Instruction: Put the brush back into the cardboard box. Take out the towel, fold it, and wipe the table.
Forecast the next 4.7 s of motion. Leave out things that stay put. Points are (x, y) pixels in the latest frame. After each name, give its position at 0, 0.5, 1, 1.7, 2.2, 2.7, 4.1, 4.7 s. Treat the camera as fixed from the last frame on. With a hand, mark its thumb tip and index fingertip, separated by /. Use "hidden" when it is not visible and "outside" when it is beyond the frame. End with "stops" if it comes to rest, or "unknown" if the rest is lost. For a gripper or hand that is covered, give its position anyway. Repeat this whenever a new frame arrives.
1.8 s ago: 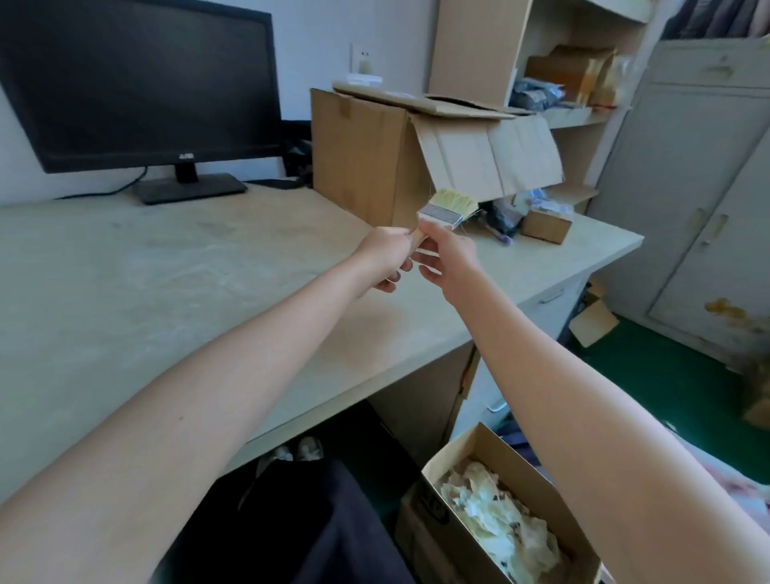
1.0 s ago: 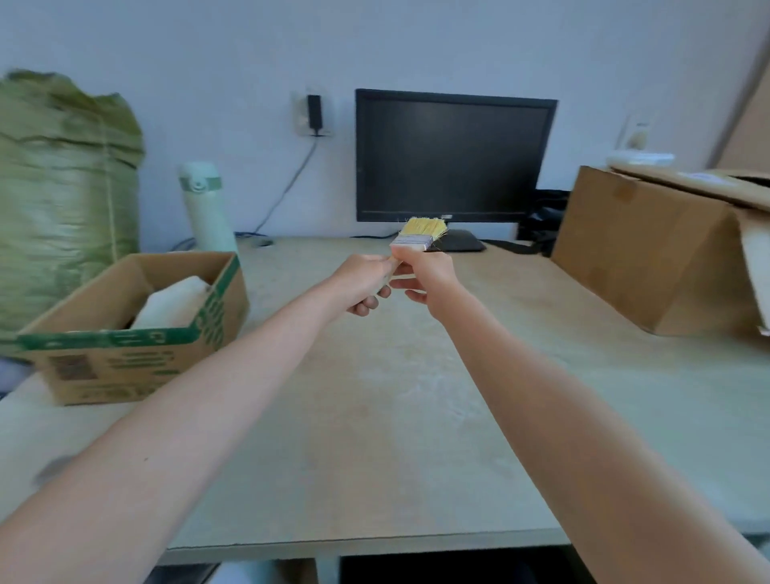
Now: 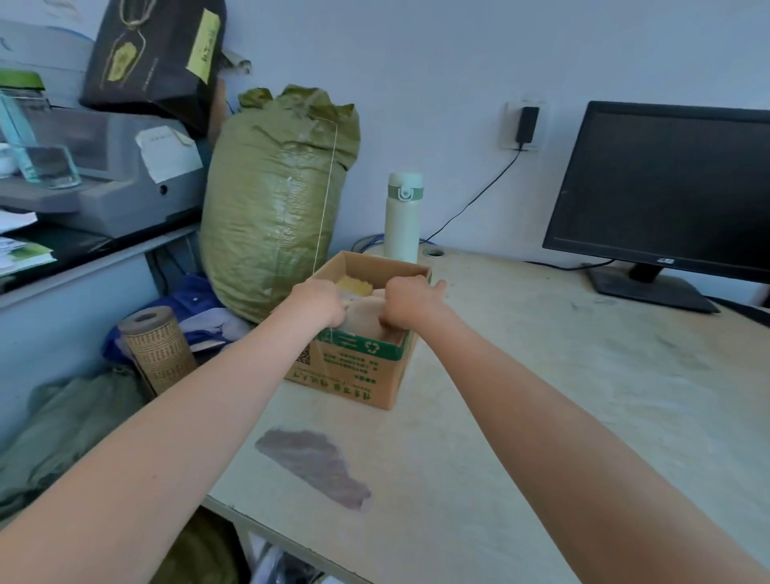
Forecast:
paint brush with yellow bristles: (351, 290) (368, 308) (386, 327) hidden hidden hidden hidden hidden
cream towel with zigzag edges: (366, 315) (398, 255) (505, 211) (547, 320) (575, 294) (533, 444) (533, 375) (596, 359)
left hand: (330, 313)/(320, 313) (320, 305)/(315, 303) (471, 215)/(461, 229) (531, 230)/(512, 233) (532, 261)/(528, 260) (497, 357)/(490, 334) (520, 347)/(519, 324) (582, 331)/(570, 308)
right hand: (391, 306)/(389, 312) (447, 222)/(448, 233) (568, 174)/(568, 177) (687, 255)/(722, 273) (692, 275)/(713, 286) (638, 404)/(630, 383) (529, 365)/(520, 338) (597, 347)/(593, 327)

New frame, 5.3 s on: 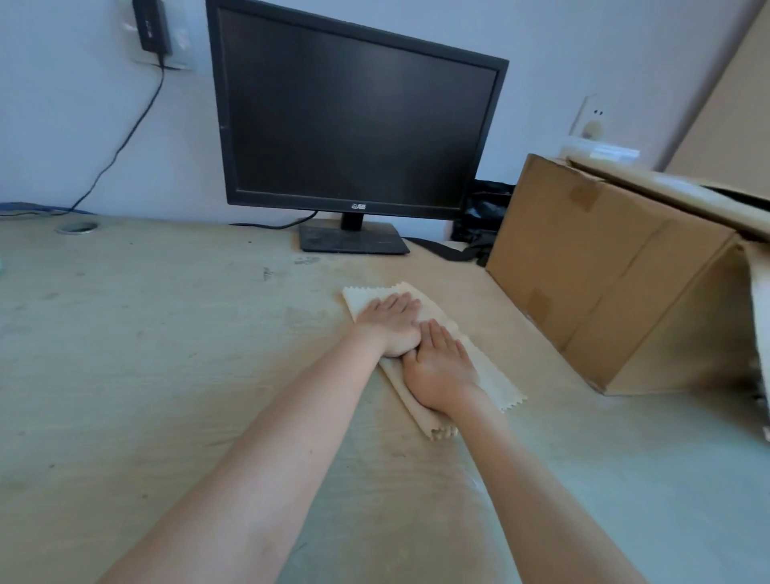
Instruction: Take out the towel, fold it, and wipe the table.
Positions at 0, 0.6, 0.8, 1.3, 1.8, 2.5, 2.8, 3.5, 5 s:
cream towel with zigzag edges: (427, 355) (480, 439) (448, 478) (420, 485) (319, 457) (197, 446) (176, 392) (185, 432) (457, 520)
left hand: (415, 317)/(416, 296) (478, 385)/(495, 360) (467, 424)/(487, 419) (423, 495)/(433, 423) (256, 473)/(277, 408) (201, 382)/(239, 418) (140, 340)/(203, 357) (169, 464)/(192, 386) (477, 580)/(463, 500)
right hand: (409, 343)/(420, 317) (502, 376)/(494, 386) (478, 376)/(452, 360) (426, 398)/(423, 367) (343, 395)/(378, 357) (196, 389)/(178, 408) (168, 351)/(169, 339) (166, 428)/(168, 404) (501, 546)/(455, 519)

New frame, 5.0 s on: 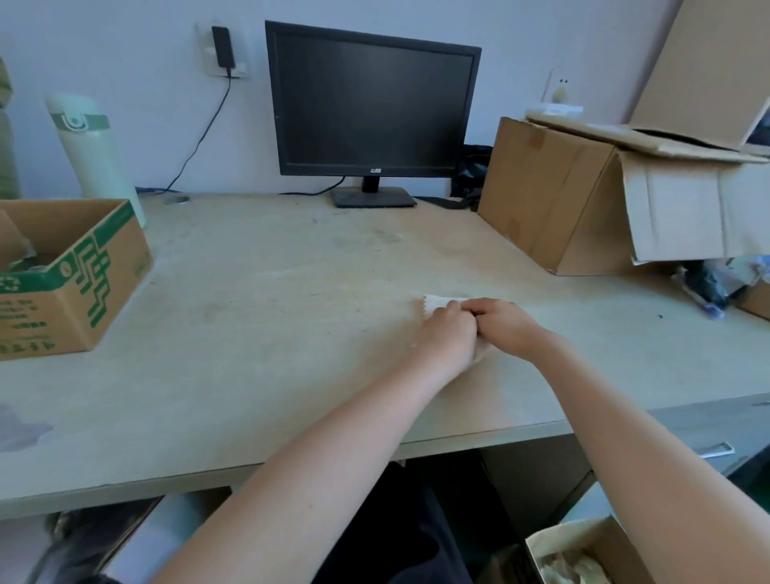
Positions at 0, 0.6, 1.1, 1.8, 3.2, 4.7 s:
cream towel with zigzag edges: (455, 323) (247, 303) (300, 274) (474, 309) (504, 375) (321, 366)
left hand: (465, 337)/(458, 313) (217, 314)/(231, 305) (303, 280)/(306, 260) (463, 313)/(473, 310) (519, 387)/(490, 366) (311, 387)/(319, 349)
right hand: (478, 323)/(454, 323) (234, 305)/(242, 306) (310, 272)/(302, 271) (485, 306)/(468, 314) (502, 375)/(477, 338) (317, 369)/(314, 338)

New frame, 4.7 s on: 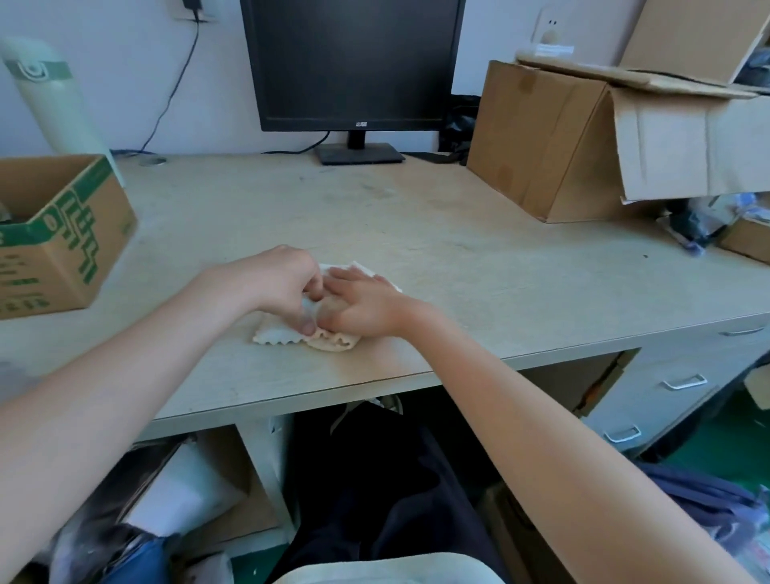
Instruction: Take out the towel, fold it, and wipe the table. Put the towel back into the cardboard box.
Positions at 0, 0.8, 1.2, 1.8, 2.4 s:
cream towel with zigzag edges: (322, 313) (390, 284) (227, 277) (29, 137) outside
left hand: (314, 333)/(318, 298) (393, 272)/(391, 259) (228, 272)/(238, 266) outside/(5, 88) outside
right hand: (319, 315)/(313, 288) (403, 280)/(400, 271) (220, 290)/(245, 272) (4, 123)/(31, 109) (29, 173)/outside

